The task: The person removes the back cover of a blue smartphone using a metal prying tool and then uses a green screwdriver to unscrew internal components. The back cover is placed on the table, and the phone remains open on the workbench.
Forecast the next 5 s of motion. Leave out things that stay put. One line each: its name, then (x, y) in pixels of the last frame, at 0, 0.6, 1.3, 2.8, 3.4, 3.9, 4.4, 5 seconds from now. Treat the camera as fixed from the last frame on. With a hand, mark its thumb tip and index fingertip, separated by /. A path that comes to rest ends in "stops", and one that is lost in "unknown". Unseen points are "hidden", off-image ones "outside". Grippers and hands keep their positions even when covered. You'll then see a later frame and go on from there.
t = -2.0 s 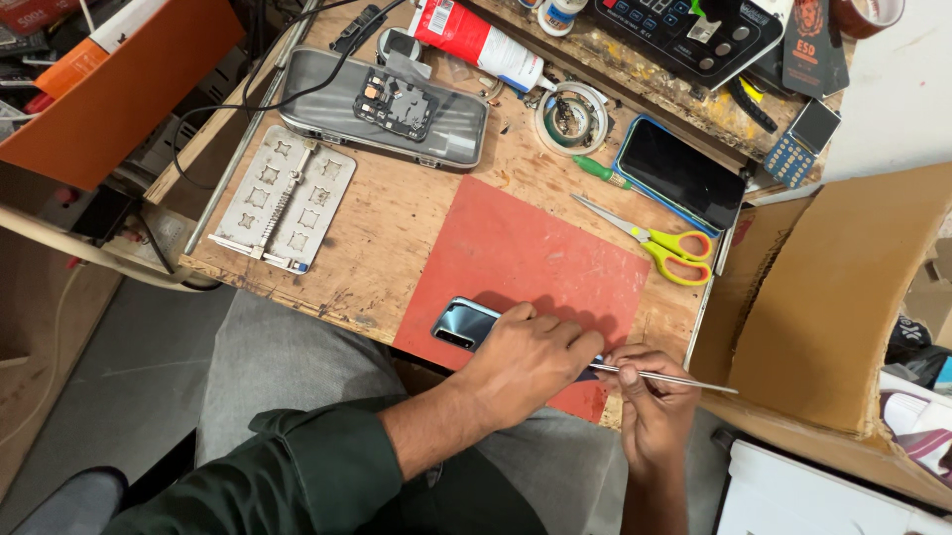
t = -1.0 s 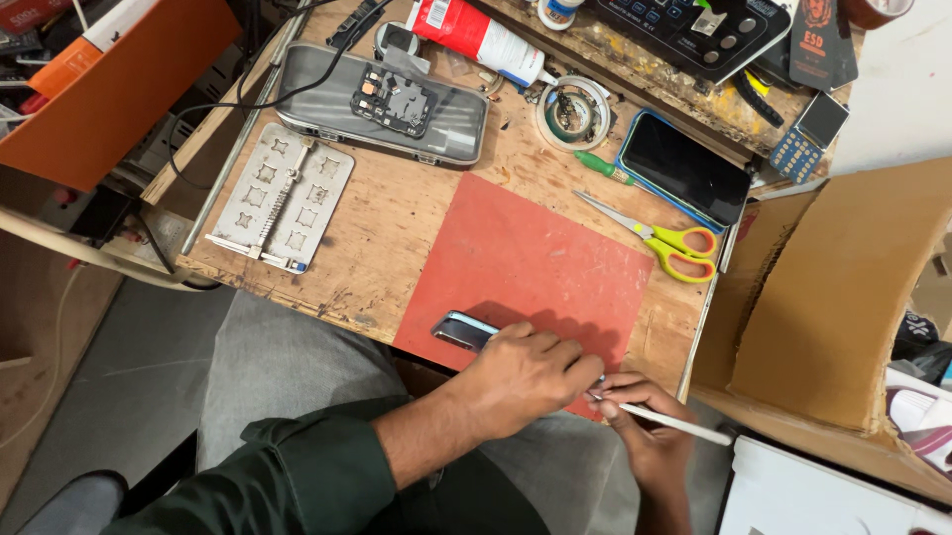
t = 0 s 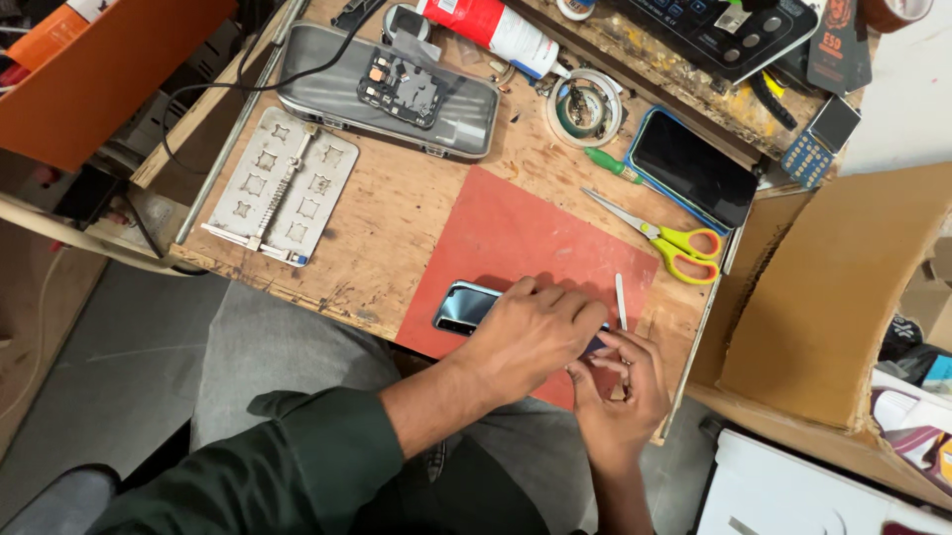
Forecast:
blue smartphone: (513, 322) (522, 326) (532, 336) (550, 324) (544, 327) (545, 329) (537, 334) (537, 337)
blue phone back cover: (513, 325) (522, 329) (532, 339) (546, 329) (532, 330) (527, 332) (513, 335) (515, 338)
left hand: (575, 354)/(595, 305) (524, 341)/(567, 308) (517, 354)/(565, 302) (544, 351)/(564, 337) (553, 347)/(509, 227) (535, 347)/(513, 229) (523, 322)/(504, 232) (514, 315)/(496, 248)
right hand: (573, 356)/(605, 332) (573, 349)/(596, 343) (569, 352)/(590, 338) (575, 370)/(579, 335) (563, 381)/(568, 344) (552, 380)/(559, 344) (541, 387)/(546, 352) (538, 390)/(547, 353)

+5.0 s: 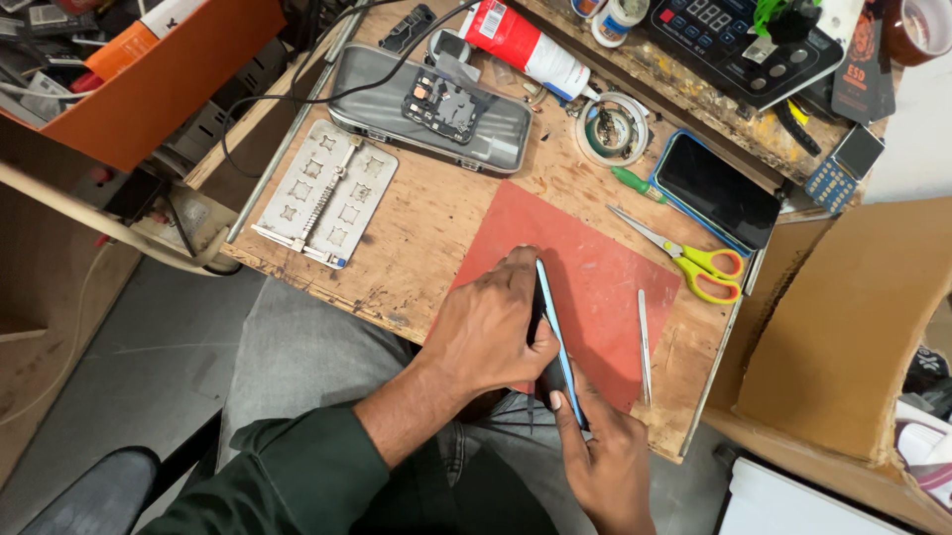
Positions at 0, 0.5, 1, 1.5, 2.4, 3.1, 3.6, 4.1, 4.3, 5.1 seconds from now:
blue phone back cover: (538, 345) (534, 344) (535, 346) (541, 350) (531, 341) (529, 344) (526, 358) (523, 357) (528, 362) (516, 365)
left hand: (538, 322)/(522, 256) (534, 327)/(525, 247) (541, 314)/(521, 255) (532, 307)/(523, 266) (502, 256)/(499, 237) (537, 331)/(532, 247) (524, 334)/(532, 251) (528, 335)/(529, 267) (522, 340)/(515, 282) (505, 335)/(502, 281)
right hand: (558, 397)/(568, 361) (563, 396)/(573, 359) (562, 395)/(567, 360) (561, 397)/(567, 360) (568, 394)/(572, 356) (563, 375)/(571, 342) (575, 371)/(581, 343) (578, 367)/(577, 342) (585, 364)/(578, 343) (564, 351)/(570, 340)

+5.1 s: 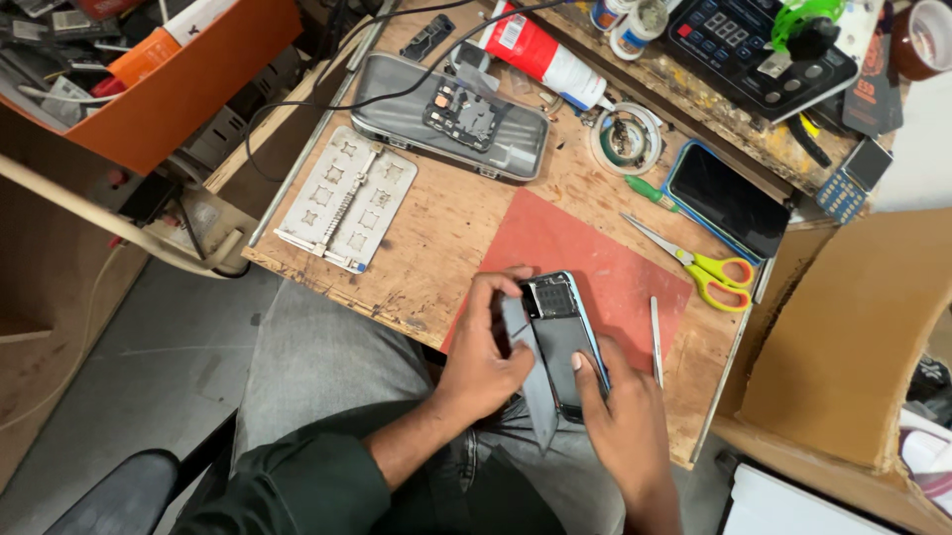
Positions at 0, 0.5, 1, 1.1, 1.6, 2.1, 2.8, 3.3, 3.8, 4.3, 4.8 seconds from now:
blue smartphone: (568, 345) (554, 342) (557, 346) (553, 344) (548, 342) (557, 346) (559, 345) (560, 346) (554, 347) (572, 355) (608, 364)
left hand: (521, 342)/(520, 289) (530, 325)/(538, 265) (534, 322)/(526, 269) (532, 317)/(522, 268) (532, 320)/(518, 271) (534, 327)/(532, 273) (533, 321)/(535, 271) (536, 322)/(538, 274) (527, 314)/(526, 280) (537, 311)/(553, 285) (550, 304)/(561, 295)
right hand: (578, 358)/(584, 348) (558, 368)/(578, 342) (559, 368)/(575, 343) (557, 369)/(575, 344) (550, 370)/(568, 340) (562, 370)/(575, 349) (567, 370)/(575, 360) (563, 371)/(578, 348) (560, 387)/(576, 371) (577, 394)/(596, 368) (616, 392)/(629, 375)

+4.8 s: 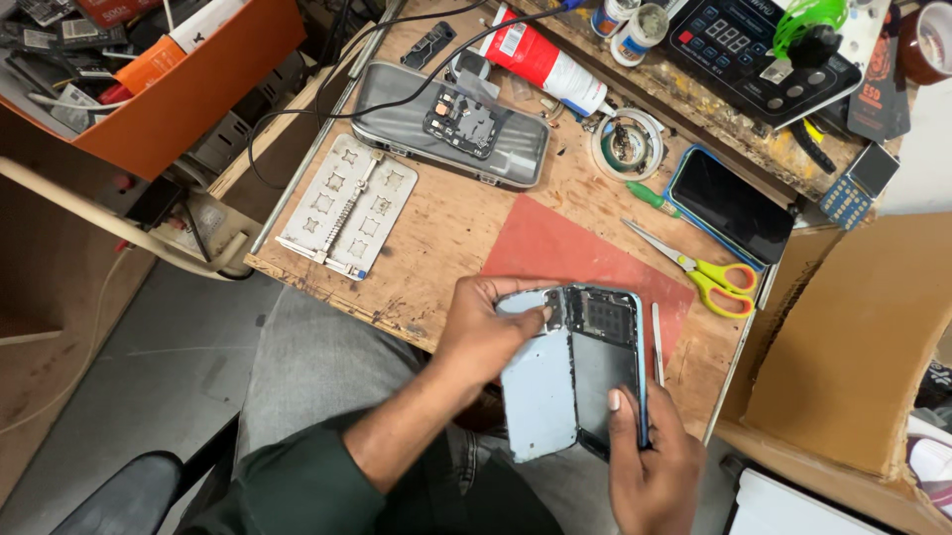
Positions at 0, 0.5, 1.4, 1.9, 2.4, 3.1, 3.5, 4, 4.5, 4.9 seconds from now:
blue smartphone: (608, 372) (616, 375) (765, 360) (728, 371) (630, 381) (549, 344) (558, 349) stops
blue phone back cover: (538, 376) (531, 375) (482, 340) (476, 259) (527, 244) (585, 264) stops
left hand: (550, 311)/(561, 301) (557, 317)/(553, 303) (497, 290)/(498, 277) (444, 209)/(442, 204) (495, 214)/(492, 212) (536, 232)/(510, 226) (512, 347)/(500, 325) (499, 323)/(487, 323) (483, 344)/(485, 339) (490, 346)/(482, 348)
right hand: (617, 400)/(630, 382) (631, 393)/(628, 364) (760, 382)/(762, 382) (743, 388)/(735, 371) (658, 395)/(663, 380) (574, 338)/(579, 309) (577, 359)/(588, 325) (564, 368)/(582, 329) (571, 361)/(585, 330) (573, 359)/(587, 328)

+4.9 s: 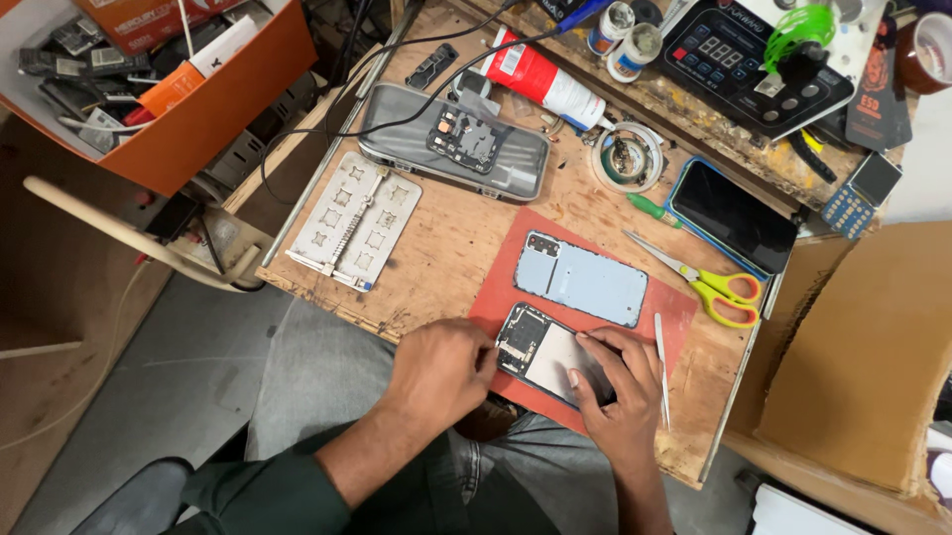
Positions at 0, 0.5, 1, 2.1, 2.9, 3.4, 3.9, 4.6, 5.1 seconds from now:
left hand: (489, 356)/(482, 358) (476, 359)/(475, 358) (487, 368)/(483, 372) (491, 360)/(482, 365) (494, 364)/(486, 360) (439, 347)/(432, 344) (489, 375)/(489, 361) (478, 354)/(488, 347) (530, 380)/(545, 296)
right hand: (572, 369)/(584, 337) (576, 366)/(584, 339) (535, 398)/(583, 328) (542, 393)/(584, 335) stops

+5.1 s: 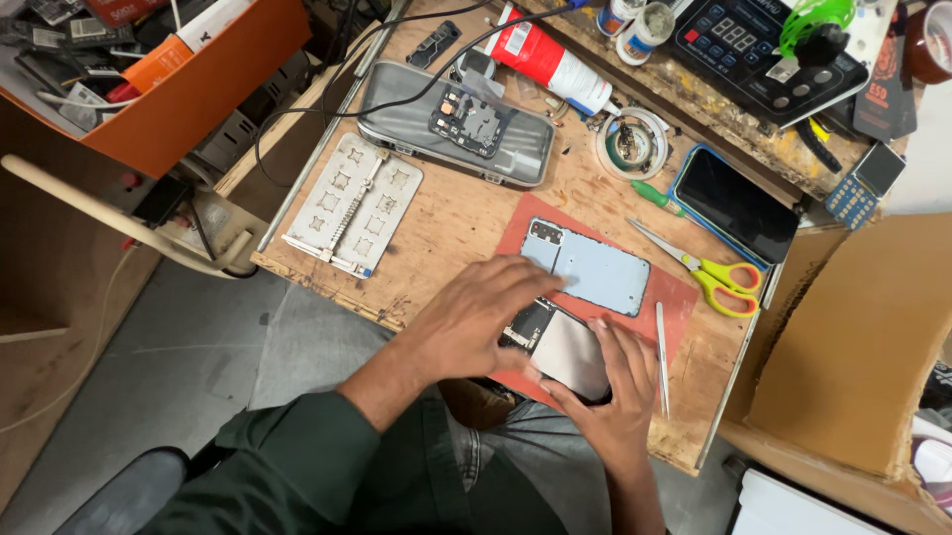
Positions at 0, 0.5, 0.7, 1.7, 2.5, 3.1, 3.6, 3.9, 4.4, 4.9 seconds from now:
green screwdriver: (656, 198) (656, 198) (656, 198) (682, 203) (707, 359) (701, 359) (682, 370) stops
left hand: (536, 370)/(553, 286) (519, 374)/(549, 298) (521, 377)/(545, 302) (518, 378)/(545, 310) (519, 375)/(541, 312) (520, 375)/(541, 311) (521, 374)/(541, 309) (515, 374)/(539, 312) (515, 376)/(541, 314) (523, 377)/(544, 314)
right hand: (546, 380)/(599, 325) (716, 411)/(708, 421) (630, 406)/(663, 383) (672, 211)/(693, 197) (674, 350)/(762, 347) (667, 348)/(753, 344) (674, 363)/(709, 365) (674, 361)/(697, 343) stops

